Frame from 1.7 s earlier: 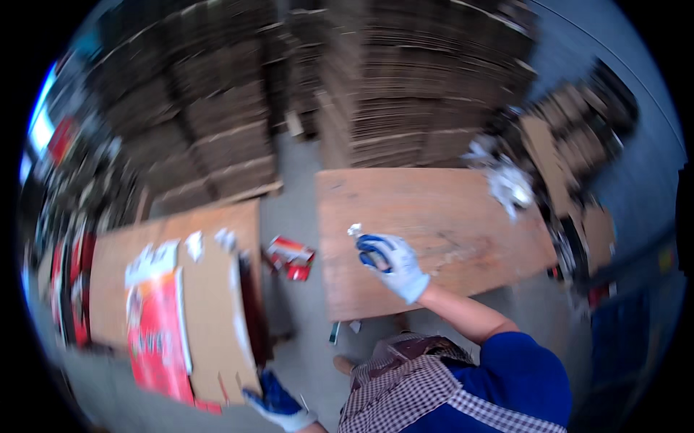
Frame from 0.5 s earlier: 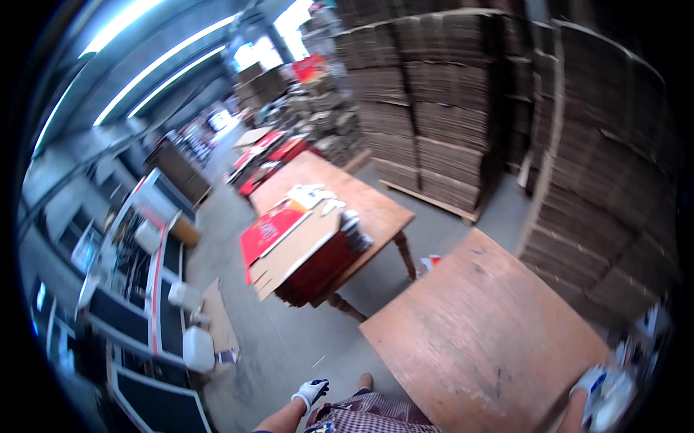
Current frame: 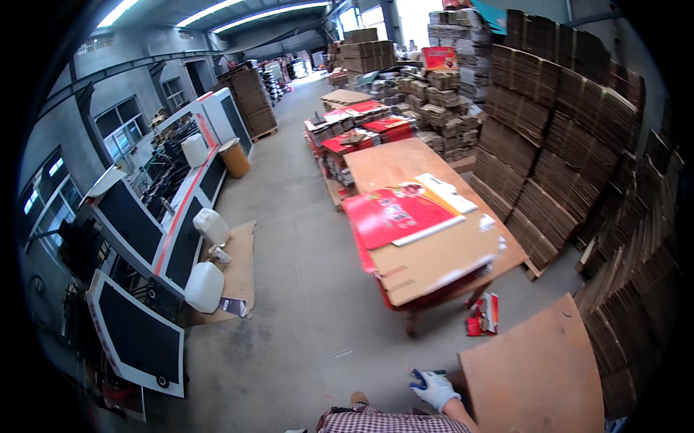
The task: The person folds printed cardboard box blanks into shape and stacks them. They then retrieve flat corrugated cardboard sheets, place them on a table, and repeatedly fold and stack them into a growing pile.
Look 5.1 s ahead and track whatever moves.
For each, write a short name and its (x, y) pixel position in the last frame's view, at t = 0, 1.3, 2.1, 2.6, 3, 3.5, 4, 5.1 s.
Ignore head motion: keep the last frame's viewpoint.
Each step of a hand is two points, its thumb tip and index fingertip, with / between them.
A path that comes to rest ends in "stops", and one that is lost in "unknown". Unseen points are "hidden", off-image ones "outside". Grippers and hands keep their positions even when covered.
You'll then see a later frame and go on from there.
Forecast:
left hand: (308, 422)/(308, 430) (253, 257)/(255, 266) (256, 193)/(255, 201) (263, 154)/(265, 158) (287, 144)/(290, 149) (302, 150)/(306, 155) (302, 144)/(305, 148) (295, 148)/(298, 153)
right hand: (413, 387)/(419, 373) (301, 197)/(306, 198) (290, 150)/(292, 152) (291, 144)/(295, 148) (313, 136)/(317, 139) (331, 135)/(336, 135) (328, 136)/(335, 137) (320, 139)/(327, 141)

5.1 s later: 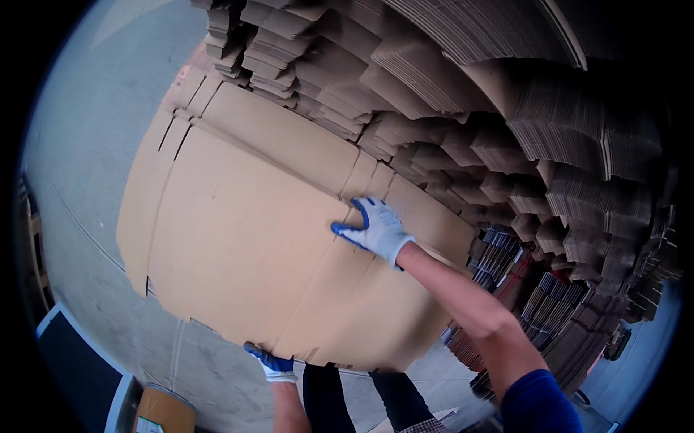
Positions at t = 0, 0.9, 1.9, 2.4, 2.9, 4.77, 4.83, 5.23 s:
stack of flat brown cardboard sheets: (276, 249) (263, 219) (266, 235) (263, 230) (268, 241) hidden outside outside
left hand: (253, 342)/(261, 320) (270, 320)/(285, 304) (267, 339)/(282, 320) (263, 337)/(281, 313) (280, 348)/(266, 331) unknown
right hand: (334, 228)/(355, 199) (357, 166)/(374, 153) (351, 182)/(366, 170) (351, 200)/(372, 178) (348, 195)/(357, 185) outside outside outside

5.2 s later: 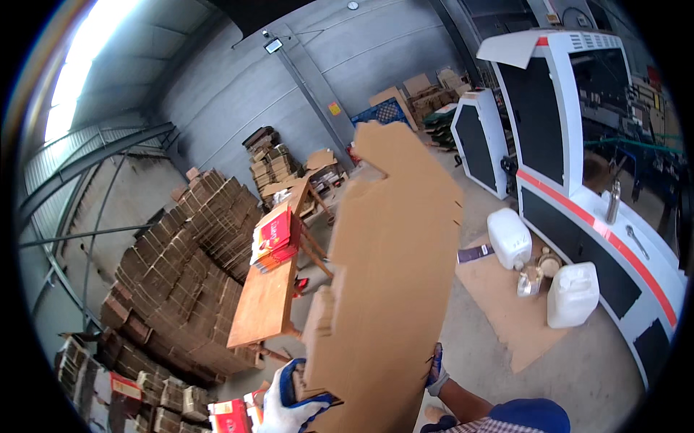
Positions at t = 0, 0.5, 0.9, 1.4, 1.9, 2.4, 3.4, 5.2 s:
stack of flat brown cardboard sheets: (385, 292) (413, 243) (386, 199) (367, 175) (340, 162) (308, 164) (290, 190) (287, 187)
left hand: (322, 403)/(301, 363) (368, 231)/(356, 211) (358, 182)/(351, 175) (349, 153)/(348, 150) (329, 141)/(328, 140) (300, 153)/(296, 150) (281, 183)/(276, 184) (286, 178)/(275, 180)
right hand: (442, 342)/(415, 339) (467, 267)/(453, 251) (420, 208)/(409, 207) (395, 178)/(388, 179) (365, 164)/(359, 167) (318, 177)/(313, 180) (298, 201)/(301, 205) (305, 168)/(303, 174)

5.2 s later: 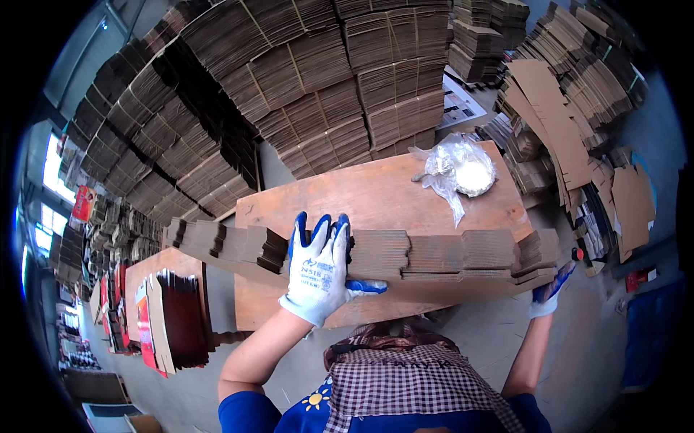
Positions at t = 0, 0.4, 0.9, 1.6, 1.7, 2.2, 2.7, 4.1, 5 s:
stack of flat brown cardboard sheets: (374, 265) (363, 266) (350, 263) (357, 261) (360, 259) (380, 283) (402, 264) (454, 279) (450, 281)
left hand: (379, 288)/(342, 218) (388, 285)/(345, 215) (330, 301)/(274, 236) (332, 264)/(291, 217) (332, 268)/(289, 218) (359, 313)/(303, 235) (352, 252)/(293, 202) (456, 208)/(431, 207) (304, 302)/(301, 316)
right hand: (569, 262)/(548, 245) (557, 275)/(547, 254) (554, 253)/(549, 239) (556, 245)/(554, 229) (563, 239)/(560, 224) (547, 245)/(541, 232) (550, 244)/(545, 233) (580, 233)/(567, 241) (578, 234)/(564, 241)

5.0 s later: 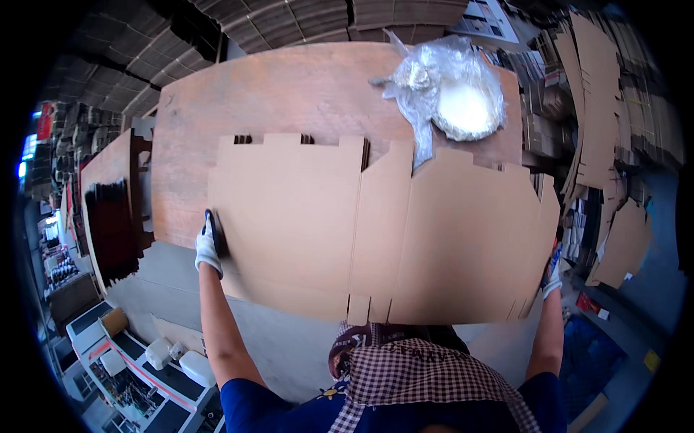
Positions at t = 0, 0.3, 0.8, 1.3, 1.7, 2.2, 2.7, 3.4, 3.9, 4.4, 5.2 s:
stack of flat brown cardboard sheets: (380, 229) (395, 231) (425, 236) (467, 239) (482, 254) (498, 257) (505, 252) (488, 233) (475, 216) (485, 233) (507, 253)
left hand: (207, 213)/(209, 223) (210, 209)/(220, 213) (470, 274)/(488, 242) (473, 269)/(490, 238) (534, 280)/(544, 264) (521, 267)/(534, 250) (506, 270)/(527, 250) (515, 284)/(529, 253) (514, 277)/(527, 245) (517, 273)/(524, 248) (497, 299)/(522, 275)
right hand: (559, 244)/(541, 237) (559, 246)/(539, 242) (540, 235)/(523, 239) (538, 243)/(519, 249) (510, 283)/(487, 279) (514, 294)/(502, 283) (517, 294)/(501, 292) (519, 293)/(494, 282) (526, 283)/(500, 277) (524, 267)/(510, 260) (534, 256)/(511, 260)

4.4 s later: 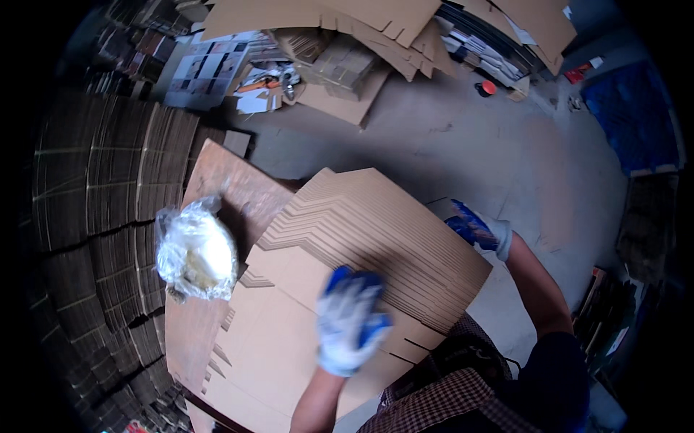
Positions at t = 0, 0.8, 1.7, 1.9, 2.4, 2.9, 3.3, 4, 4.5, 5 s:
stack of flat brown cardboard sheets: (342, 298) (380, 287) (372, 287) (373, 286) (374, 289) (383, 288) (380, 290) (387, 280) (383, 278) (386, 271)
left hand: (388, 322)/(372, 286) (450, 296)/(454, 240) (447, 299)/(450, 244) (445, 305)/(444, 250) (440, 303)/(438, 257) (418, 234)/(422, 216) (418, 226)/(412, 216) (421, 226)/(410, 220) (407, 233)/(406, 221) (415, 227)/(409, 217)
right hand: (459, 214)/(445, 214) (448, 200)/(428, 241) (428, 231)/(424, 236) (428, 230)/(428, 237) (424, 228)/(420, 234) (438, 240)/(434, 245) (436, 236)/(434, 243) (437, 243)/(433, 244) (434, 241)/(430, 245) (435, 246)/(430, 245)

